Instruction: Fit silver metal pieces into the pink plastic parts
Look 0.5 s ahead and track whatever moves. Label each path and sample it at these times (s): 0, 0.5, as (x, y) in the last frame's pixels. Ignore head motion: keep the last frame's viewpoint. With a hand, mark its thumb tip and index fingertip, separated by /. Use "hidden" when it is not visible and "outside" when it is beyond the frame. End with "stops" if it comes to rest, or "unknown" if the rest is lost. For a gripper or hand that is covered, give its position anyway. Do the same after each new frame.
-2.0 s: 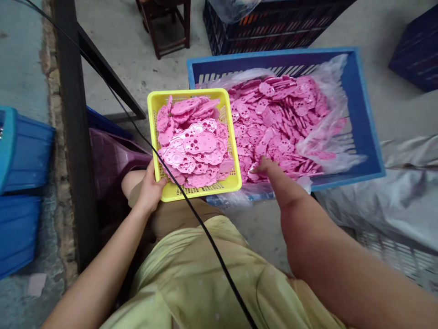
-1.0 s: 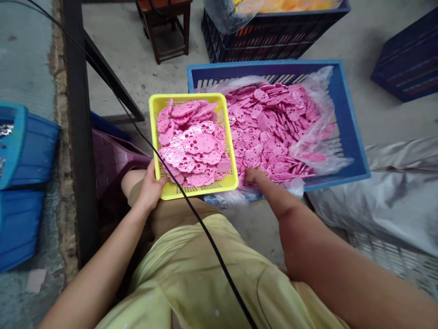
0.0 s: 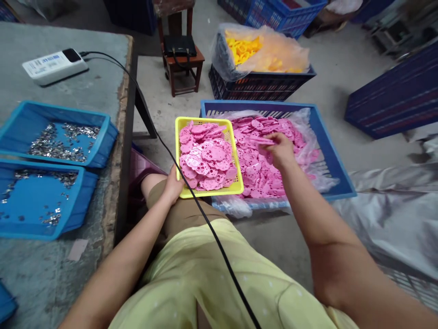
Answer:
few pink plastic parts: (265, 142) (213, 136)
right hand: (256, 145)/(265, 141) (215, 143)/(213, 131)

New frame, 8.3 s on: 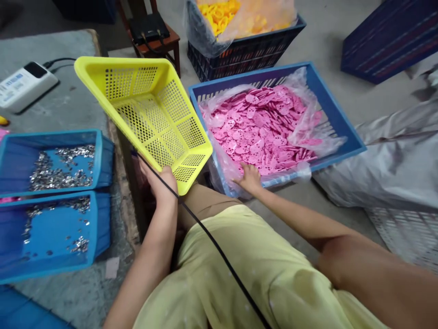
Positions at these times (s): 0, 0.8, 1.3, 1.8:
yellow plastic basket: (151, 123) (181, 128) (195, 140) (197, 141)
left hand: (166, 169)/(138, 149) (178, 171)/(156, 146) (188, 177)/(171, 150) (190, 178)/(174, 151)

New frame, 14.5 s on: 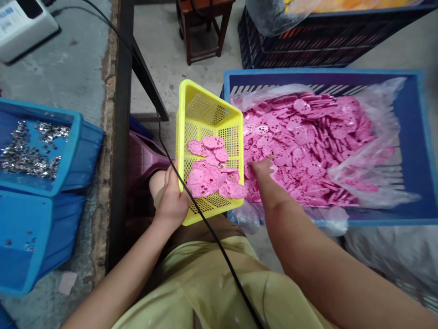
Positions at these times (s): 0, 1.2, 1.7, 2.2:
handful of pink plastic parts: hidden hidden (251, 151) (203, 156)

